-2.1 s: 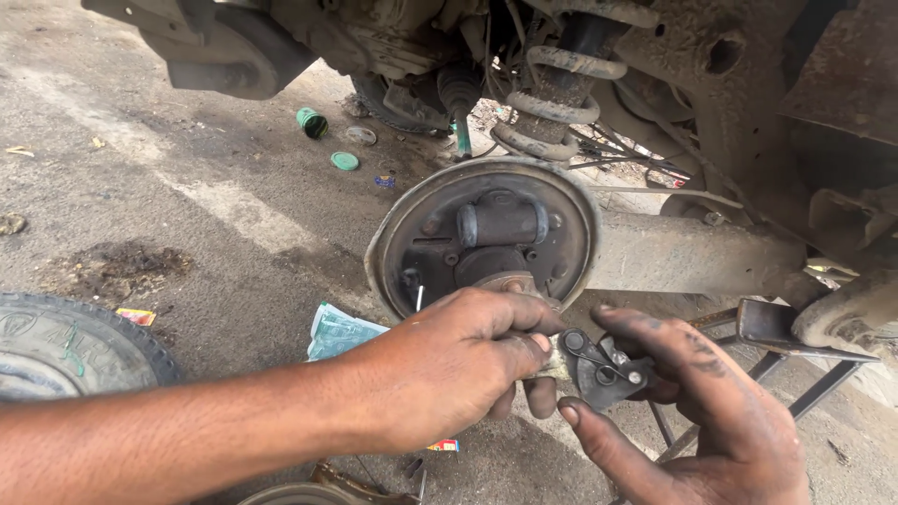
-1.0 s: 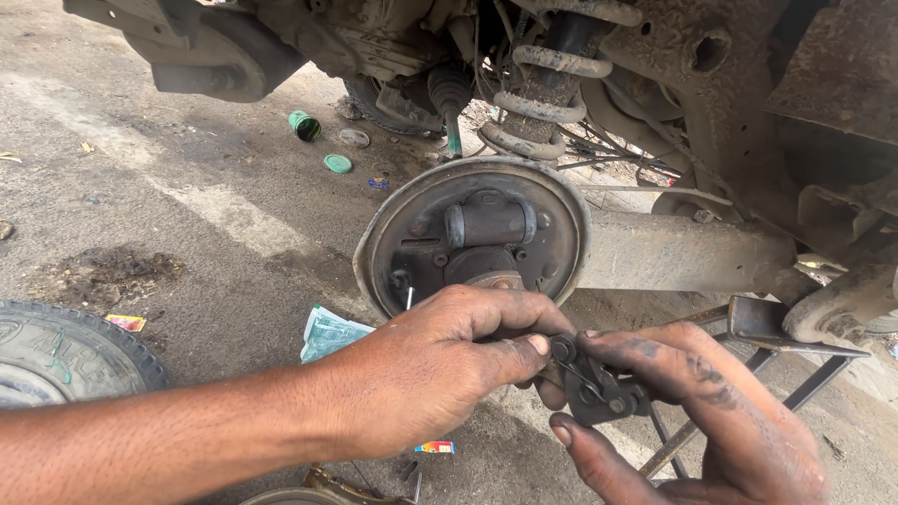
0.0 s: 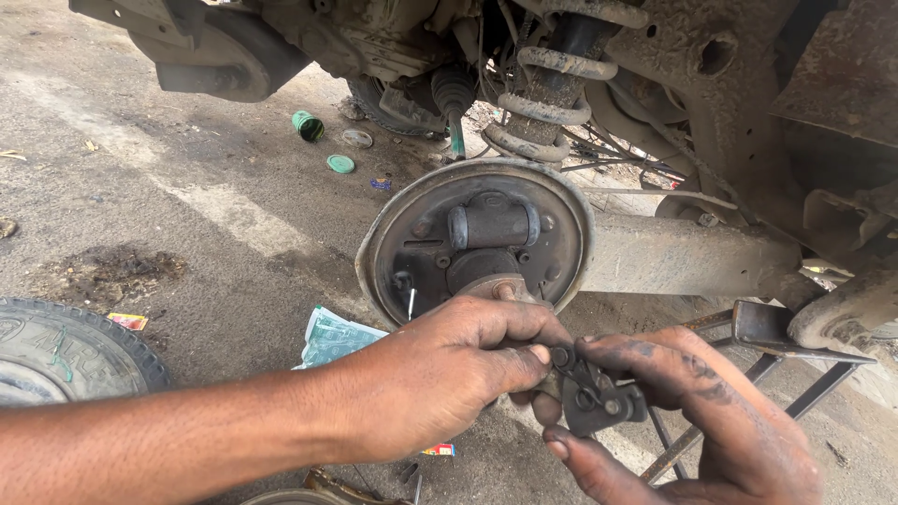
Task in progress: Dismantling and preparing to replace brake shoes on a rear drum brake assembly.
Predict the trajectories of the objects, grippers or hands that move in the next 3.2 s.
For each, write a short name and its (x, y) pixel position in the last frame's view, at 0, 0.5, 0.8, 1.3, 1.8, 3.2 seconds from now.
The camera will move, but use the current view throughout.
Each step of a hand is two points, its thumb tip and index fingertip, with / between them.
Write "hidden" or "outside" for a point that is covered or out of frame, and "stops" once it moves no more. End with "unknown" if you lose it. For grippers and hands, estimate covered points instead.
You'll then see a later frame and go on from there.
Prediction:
metal brake adjuster strut with ratchet lever: (575, 384) (549, 387) (529, 392) (528, 388) (516, 393) outside
left hand: (548, 364)/(574, 383) (533, 355)/(548, 325) (511, 353)/(527, 383) (508, 350)/(531, 380) (480, 384)/(494, 362) outside/(395, 446)
right hand: (565, 442)/(595, 350) (551, 443)/(565, 352) (556, 444)/(559, 357) (563, 429)/(565, 361) (529, 461)/(543, 382) (600, 387)/(595, 369)

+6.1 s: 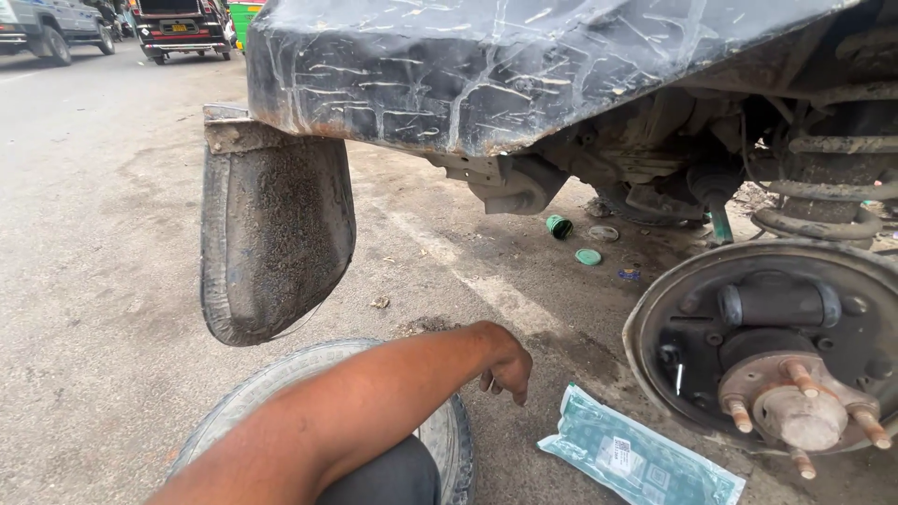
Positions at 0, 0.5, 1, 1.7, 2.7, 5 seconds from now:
left hand: (523, 407)/(511, 389) (518, 411)/(506, 393) (508, 413)/(494, 400) (610, 384)/(629, 352) (670, 360)/(663, 354) (669, 361)/(661, 354)

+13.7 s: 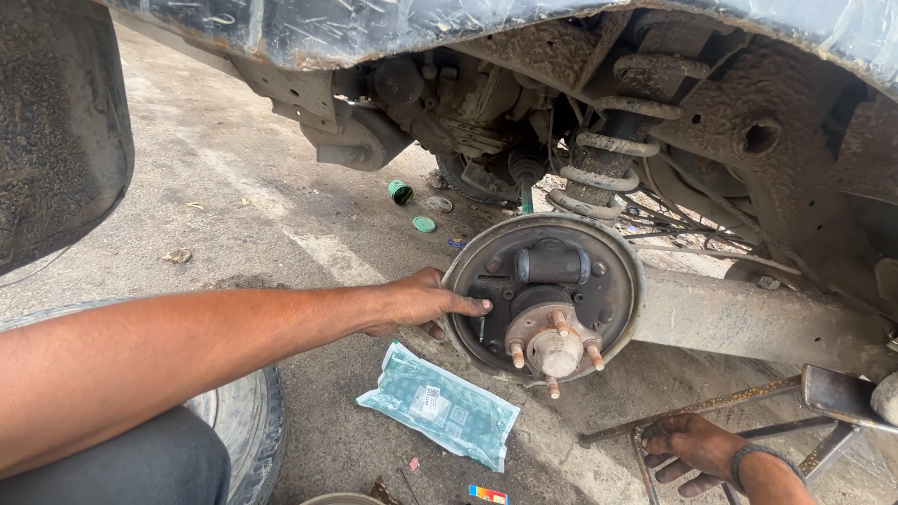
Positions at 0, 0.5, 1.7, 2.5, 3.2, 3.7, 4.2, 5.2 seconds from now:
left hand: (487, 309)/(475, 315) (486, 309)/(475, 314) (485, 310)/(469, 312) (485, 311)/(475, 313) (483, 311)/(473, 309) (484, 312)/(467, 313) (482, 313)/(476, 296) (483, 311)/(470, 305)

